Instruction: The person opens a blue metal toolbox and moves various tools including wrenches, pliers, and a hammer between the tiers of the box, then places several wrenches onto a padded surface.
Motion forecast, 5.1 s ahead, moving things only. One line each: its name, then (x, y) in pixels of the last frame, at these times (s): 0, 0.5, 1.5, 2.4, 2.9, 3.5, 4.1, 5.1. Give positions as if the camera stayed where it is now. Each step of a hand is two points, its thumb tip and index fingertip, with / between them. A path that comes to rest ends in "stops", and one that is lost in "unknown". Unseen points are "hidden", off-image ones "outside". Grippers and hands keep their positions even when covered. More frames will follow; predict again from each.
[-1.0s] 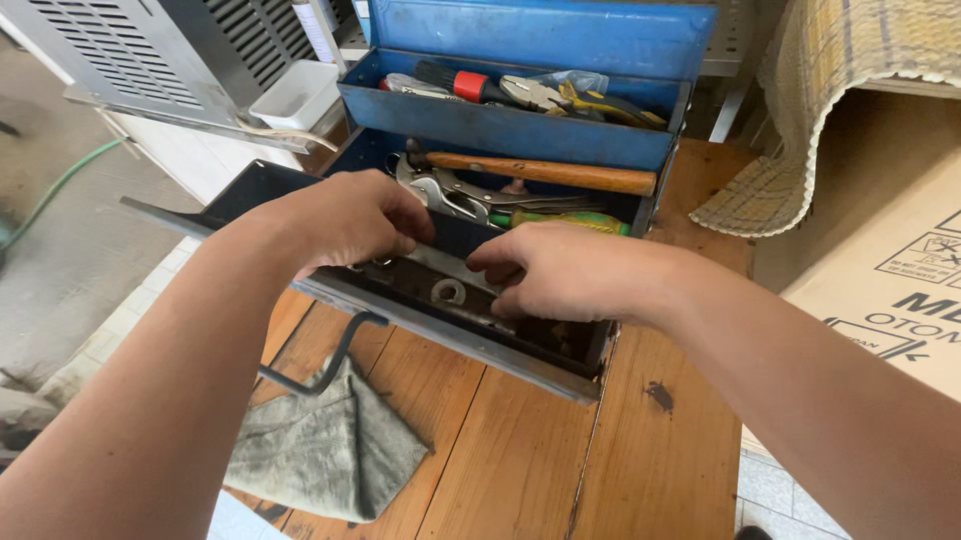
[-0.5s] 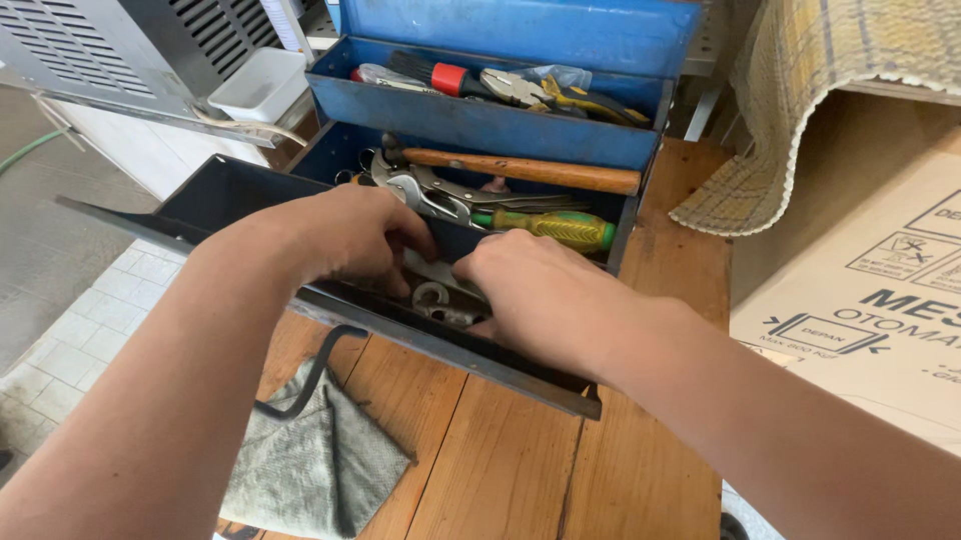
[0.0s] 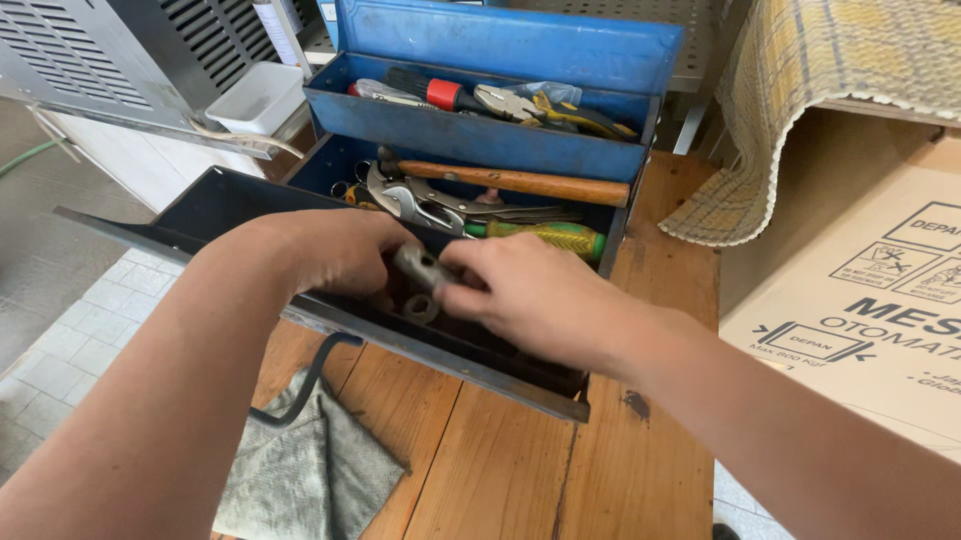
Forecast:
steel cylindrical socket: (425, 272) (444, 239) outside outside hidden hidden hidden hidden
small white spark plug: hidden (511, 313) (511, 313) (511, 313) (511, 313) (511, 313) (461, 277) (470, 286)
left hand: (398, 313)/(419, 293) (394, 255)/(416, 224) outside outside (675, 61)/outside (429, 256)/(444, 250) (414, 297)/(433, 300) (402, 275)/(442, 257)
right hand: (439, 297)/(447, 288) (465, 222)/(445, 239) outside outside (798, 78)/(776, 24) (531, 306)/(502, 297) (475, 286)/(466, 265) (485, 314)/(511, 286)

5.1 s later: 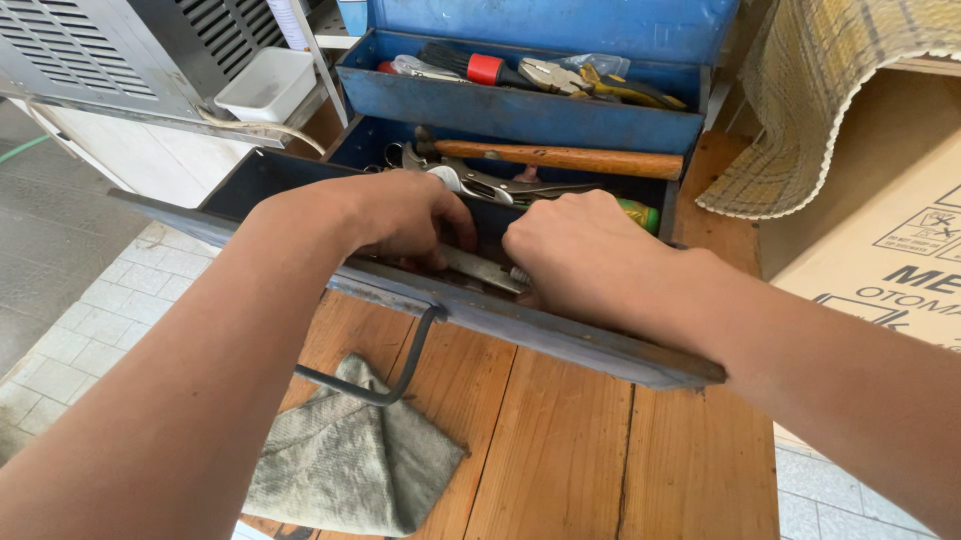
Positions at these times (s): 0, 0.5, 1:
long flat steel ring wrench: (475, 267) (476, 267) (466, 150)
small white spark plug: (520, 276) (526, 275) (550, 212)
left hand: (439, 267)/(476, 247) (433, 271)/(442, 256) (401, 62)/(386, 35)
right hand: (528, 305)/(553, 275) (525, 300)/(521, 276) (484, 172)/(480, 198)

